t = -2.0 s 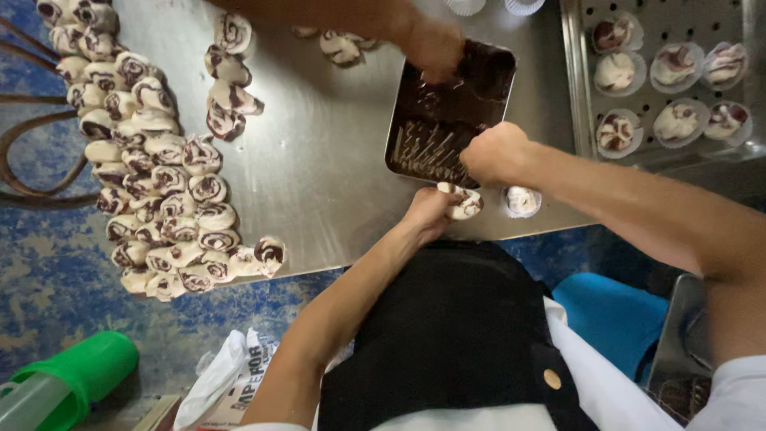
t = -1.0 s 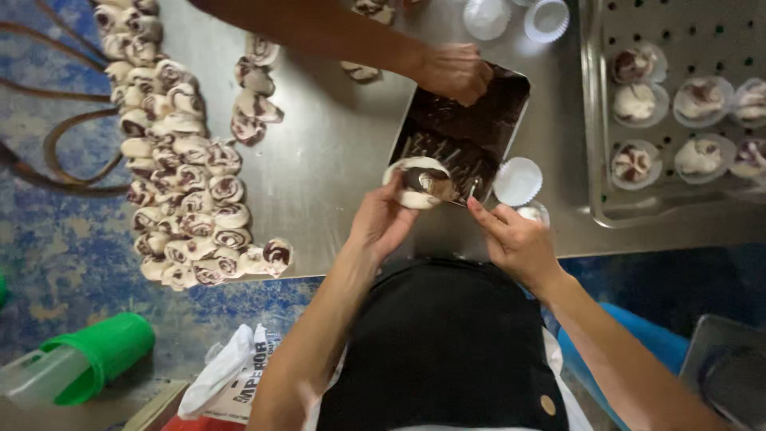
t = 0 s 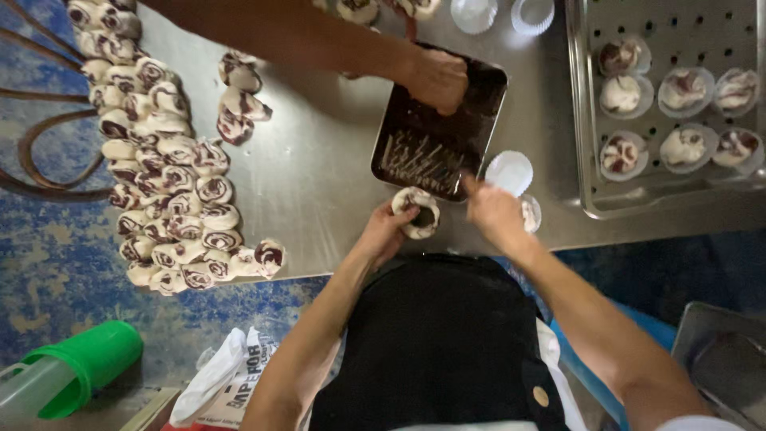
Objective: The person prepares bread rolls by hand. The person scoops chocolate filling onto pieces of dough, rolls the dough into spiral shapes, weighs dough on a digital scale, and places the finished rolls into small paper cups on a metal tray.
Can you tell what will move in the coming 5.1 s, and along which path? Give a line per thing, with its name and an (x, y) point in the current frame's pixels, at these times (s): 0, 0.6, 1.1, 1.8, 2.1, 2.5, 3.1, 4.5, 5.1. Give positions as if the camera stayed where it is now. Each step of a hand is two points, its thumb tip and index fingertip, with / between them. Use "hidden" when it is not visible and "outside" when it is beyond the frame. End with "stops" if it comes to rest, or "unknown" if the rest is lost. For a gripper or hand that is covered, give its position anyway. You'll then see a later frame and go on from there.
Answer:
marbled dough piece: (416, 213) (403, 214) (387, 198) (378, 211) (368, 207) (380, 180) (321, 178) (387, 207) (350, 171)
metal spoon: (461, 181) (414, 181) (407, 178) (397, 173) (392, 171) (397, 189) (433, 190) (431, 188) (436, 196)
left hand: (415, 208)/(420, 197) (401, 210)/(404, 195) (389, 197)/(391, 185) (380, 208)/(382, 189) (358, 203)/(365, 188) (359, 179)/(375, 166) (303, 171)/(313, 157) (388, 201)/(387, 184) (360, 175)/(342, 154)
right hand: (473, 196)/(469, 185) (441, 188)/(425, 172) (412, 190)/(401, 180) (419, 175)/(412, 168) (424, 181)/(411, 177) (425, 210)/(412, 186) (459, 203)/(447, 183) (465, 205)/(449, 193) (471, 218)/(458, 205)

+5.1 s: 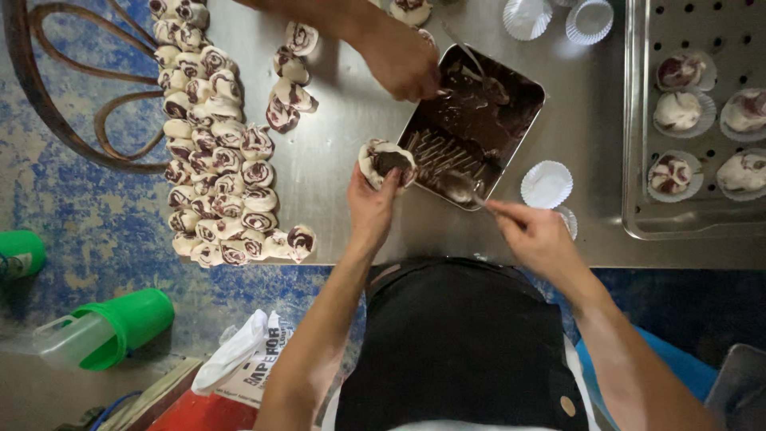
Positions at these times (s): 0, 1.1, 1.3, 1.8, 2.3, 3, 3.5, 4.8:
marbled dough piece: (388, 165) (460, 189) (465, 200) (464, 200) (463, 182) (441, 173) (468, 195) (515, 207)
metal spoon: (472, 195) hidden hidden (478, 171) stops
left hand: (397, 169)/(382, 148) (464, 197)/(470, 167) (464, 207)/(474, 177) (447, 206)/(470, 165) (436, 181)/(457, 154) (425, 186)/(436, 152) (446, 173)/(492, 164) (495, 195)/(502, 188)
right hand: (504, 222)/(492, 208) (481, 198)/(492, 173) (484, 204)/(486, 179) (467, 217)/(473, 186) (460, 198)/(469, 184) (466, 191)/(459, 166) (481, 207)/(484, 183) (517, 225)/(518, 214)

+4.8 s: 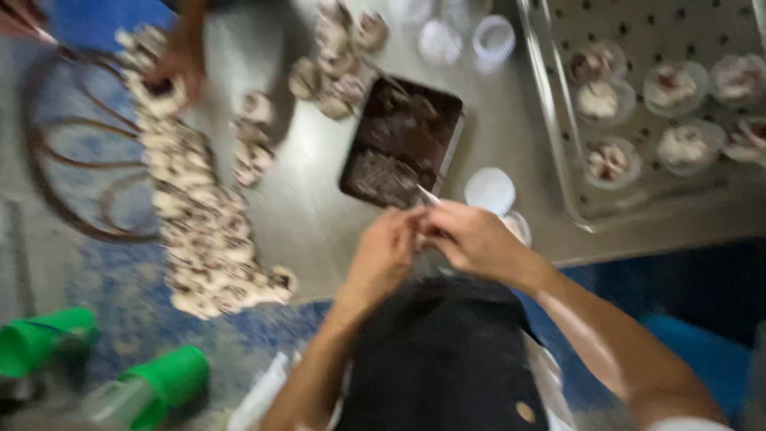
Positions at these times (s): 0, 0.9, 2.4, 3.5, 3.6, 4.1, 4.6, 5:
marbled dough piece: (421, 227) (495, 200) (496, 161) stops
marbled dough piece: (281, 283) (281, 283) (281, 283) (275, 272) (250, 283) (249, 312) (378, 241) (408, 234)
white paper cup: (490, 192) (491, 201) (498, 155) stops
left hand: (409, 218)/(422, 210) (379, 255)/(393, 256) (306, 247)/(298, 238) (290, 250)/(298, 232) (255, 254)/(275, 230) (206, 258)/(240, 203) (303, 199)/(364, 146) (404, 250)/(420, 222)
right hand: (430, 243)/(429, 233) (500, 220)/(494, 200) unknown

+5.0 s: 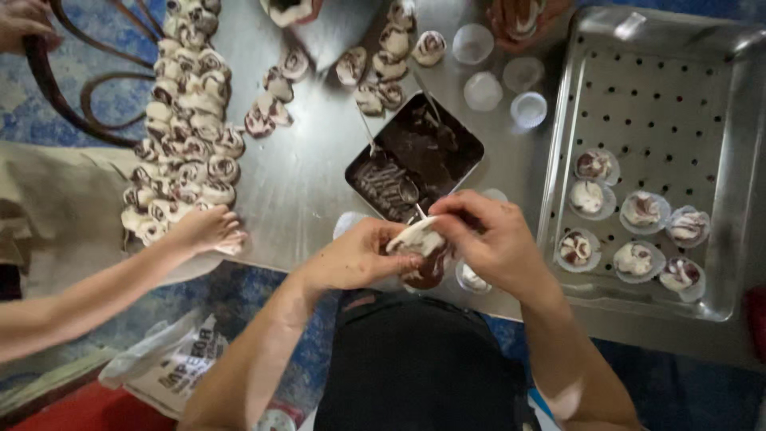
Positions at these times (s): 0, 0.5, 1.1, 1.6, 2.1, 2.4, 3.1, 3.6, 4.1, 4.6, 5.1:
metal spoon: (418, 207) (418, 207) (418, 207) (418, 207) (418, 207) (418, 207) (433, 174) (425, 196) (440, 197) (433, 210) (438, 202)
marbled dough piece: (423, 249) (403, 229) (407, 250) (409, 251) (370, 234) (376, 226) (367, 246) (402, 242) (405, 242) (396, 244) (370, 243)
left hand: (415, 262)/(430, 242) (408, 233)/(419, 227) (415, 275)/(435, 265) (430, 256)/(449, 250) (387, 233)/(405, 222) (392, 236)/(403, 212) (374, 249)/(380, 244) (413, 240)/(416, 244) (413, 244)/(415, 250) (399, 245)/(400, 246) (377, 244)/(379, 252)
right hand: (447, 223)/(442, 210) (462, 221)/(460, 216) (548, 174)/(529, 173) (477, 192)/(471, 165) (434, 224)/(439, 195) (430, 220)/(437, 205) (452, 209)/(453, 194) (434, 230)/(438, 209) (460, 209)/(454, 204) (456, 219)/(445, 217) (454, 228)/(453, 213)

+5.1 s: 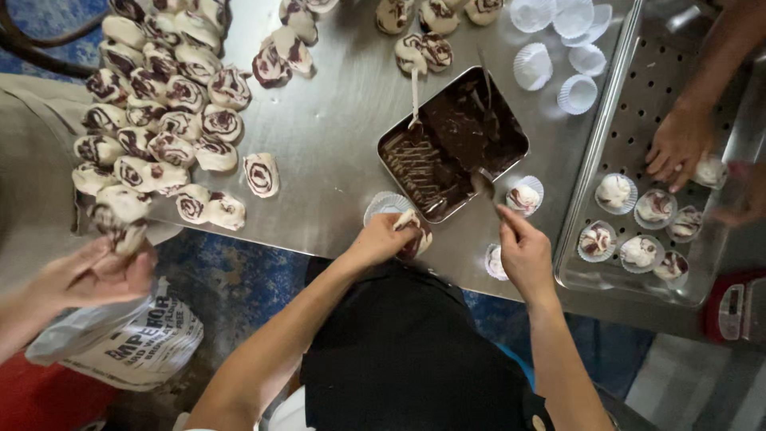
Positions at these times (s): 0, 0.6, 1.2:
metal spoon: (491, 194) (447, 193) (444, 196)
marbled dough piece: (413, 233) (428, 236) (430, 196)
left hand: (417, 234)/(417, 242) (434, 238)/(433, 243) (415, 179)/(429, 178)
right hand: (503, 223)/(500, 206) (465, 209)/(459, 192) (477, 226)/(469, 202)

